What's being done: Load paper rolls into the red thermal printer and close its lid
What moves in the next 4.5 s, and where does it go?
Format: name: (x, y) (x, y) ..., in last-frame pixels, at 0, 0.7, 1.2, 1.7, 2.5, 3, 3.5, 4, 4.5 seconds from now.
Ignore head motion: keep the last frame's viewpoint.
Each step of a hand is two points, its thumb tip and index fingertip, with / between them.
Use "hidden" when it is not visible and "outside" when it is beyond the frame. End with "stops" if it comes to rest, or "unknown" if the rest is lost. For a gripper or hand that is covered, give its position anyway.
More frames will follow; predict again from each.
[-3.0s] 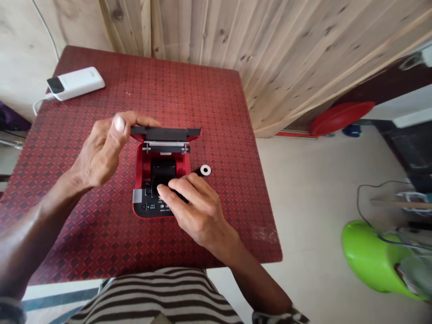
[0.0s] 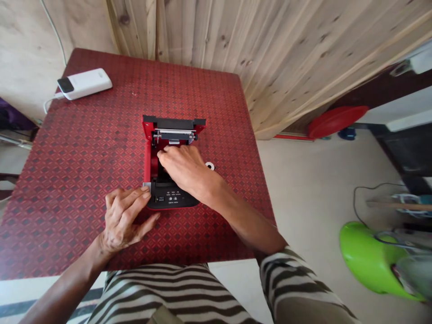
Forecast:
red thermal printer with black lid: (173, 162) (170, 163) (167, 162) (172, 162) (173, 160) (172, 162) (172, 166) (173, 169) (174, 171)
black paper roll with white end: (164, 168) (221, 191) (206, 192) stops
black paper roll with white end: (210, 167) (210, 167) (210, 167) (227, 166) (166, 168) (170, 167) (172, 164) hidden hidden
left hand: (156, 209)/(150, 196) (157, 206)/(154, 191) (157, 205)/(153, 188) (156, 207)/(152, 189) (156, 210)/(151, 191) (139, 146)/(134, 119) unknown
right hand: (167, 159)/(162, 163) (215, 197)/(218, 185) (221, 182)/(219, 170) (212, 179)/(205, 155) (171, 162)/(164, 165) (171, 182)/(165, 181) (180, 182)/(169, 184) (179, 189)/(168, 186) (220, 170)/(212, 165)

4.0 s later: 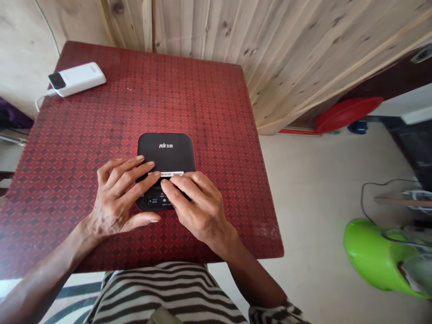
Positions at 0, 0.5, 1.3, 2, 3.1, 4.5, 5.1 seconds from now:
black paper roll with white end: (202, 192) (202, 192) (202, 192) (202, 192) (202, 192) (159, 167) (158, 166)
black paper roll with white end: hidden hidden hidden (164, 167) (224, 147) hidden hidden
left hand: (160, 218)/(162, 176) (163, 221)/(160, 178) (153, 218)/(142, 193) (152, 213)/(141, 196) (153, 210)/(147, 196) stops
right hand: (171, 191)/(160, 188) (216, 170)/(208, 164) (210, 169)/(207, 165) (184, 170)/(176, 167) (213, 156)/(221, 147) (169, 167)/(162, 167) (172, 163)/(162, 167)

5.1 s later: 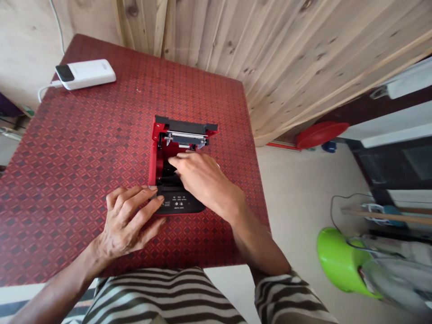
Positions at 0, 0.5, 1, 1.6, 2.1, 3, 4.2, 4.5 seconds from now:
red thermal printer with black lid: (179, 165) (180, 167) (183, 174) (180, 174) (181, 177) (181, 177) (180, 167) (178, 165)
black paper roll with white end: (169, 169) (177, 168) (182, 176) hidden hidden hidden (176, 173) (167, 172)
left hand: (160, 215)/(160, 200) (150, 216)/(147, 193) (161, 162)/(168, 141) (176, 226)/(175, 179) (170, 226)/(163, 182) (160, 216)/(157, 193) (159, 214)/(155, 191) (160, 214)/(153, 187)
right hand: (182, 168)/(171, 171) (175, 197)/(168, 193) (193, 195)/(181, 194) (202, 200)/(200, 183) (242, 186)/(226, 186) (234, 184)/(223, 193) (191, 179)/(182, 174) (173, 165)/(168, 167)

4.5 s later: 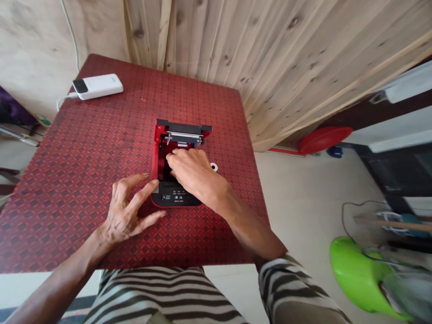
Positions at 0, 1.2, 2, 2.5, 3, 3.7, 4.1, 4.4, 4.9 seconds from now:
red thermal printer with black lid: (178, 162) (179, 165) (178, 162) (180, 163) (179, 163) (186, 168) (180, 171) stops
black paper roll with white end: (169, 169) (209, 195) stops
black paper roll with white end: (213, 167) (213, 167) (191, 172) (171, 168) (176, 167) hidden hidden hidden hidden
left hand: (162, 208)/(156, 180) (159, 200)/(161, 180) (161, 204)/(159, 180) (161, 205)/(159, 180) (160, 208)/(155, 176) (165, 186)/(168, 156) (173, 215)/(172, 175) (172, 217)/(171, 176) (162, 209)/(159, 192)
right hand: (174, 163)/(170, 166) (204, 203)/(203, 192) (196, 182)/(186, 166) (176, 162)/(169, 165) (177, 180)/(171, 178) (190, 188)/(181, 191) (190, 188)/(182, 190) (196, 188)/(191, 179) (214, 171)/(211, 168)

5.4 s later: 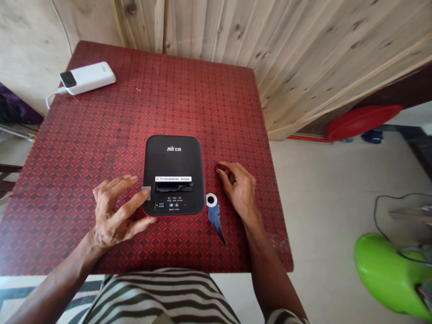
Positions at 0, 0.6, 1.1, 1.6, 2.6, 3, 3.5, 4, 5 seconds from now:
red thermal printer with black lid: (174, 176) (174, 175) (173, 165) (174, 165) (171, 167) (172, 168) (176, 173) stops
black paper roll with white end: (211, 200) (211, 200) (211, 200) (211, 200) (211, 200) (211, 200) (211, 198) (176, 175) (178, 178)
black paper roll with white end: hidden hidden (169, 169) (165, 166) (224, 163) (218, 167) stops
left hand: (153, 214)/(148, 194) (161, 211)/(148, 194) (159, 214)/(146, 191) (164, 213)/(146, 175) (166, 209)/(153, 171) (163, 208)/(154, 174) (163, 214)/(156, 178) (168, 220)/(155, 179) (150, 191)/(143, 109)
right hand: (218, 169)/(216, 165) (222, 169)/(219, 166) (178, 172)/(171, 169) (171, 160)/(163, 153) (217, 169)/(221, 160) (212, 177)/(214, 162) (212, 204)/(206, 193) (185, 183)/(177, 177) (185, 197)/(174, 203)

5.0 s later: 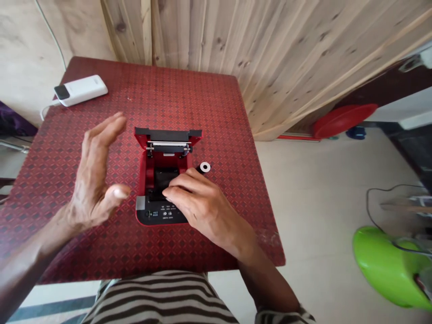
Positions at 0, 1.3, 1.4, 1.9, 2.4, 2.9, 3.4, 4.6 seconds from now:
black paper roll with white end: (205, 168) (205, 168) (205, 168) (203, 174) (200, 168) (196, 171) (199, 183) (197, 183)
left hand: (136, 186)/(129, 117) (171, 223)/(163, 185) (168, 224)/(161, 189) (161, 218)/(136, 180) (160, 211)/(134, 176) (156, 211)/(131, 172) (151, 211)/(130, 176) (149, 213)/(138, 192)
right hand: (173, 194)/(164, 202) (211, 180)/(220, 163) (202, 179)/(213, 157) (196, 179)/(196, 168) (192, 172)/(189, 162) (191, 177)/(185, 165) (197, 192)/(190, 172) (218, 182)/(214, 177)

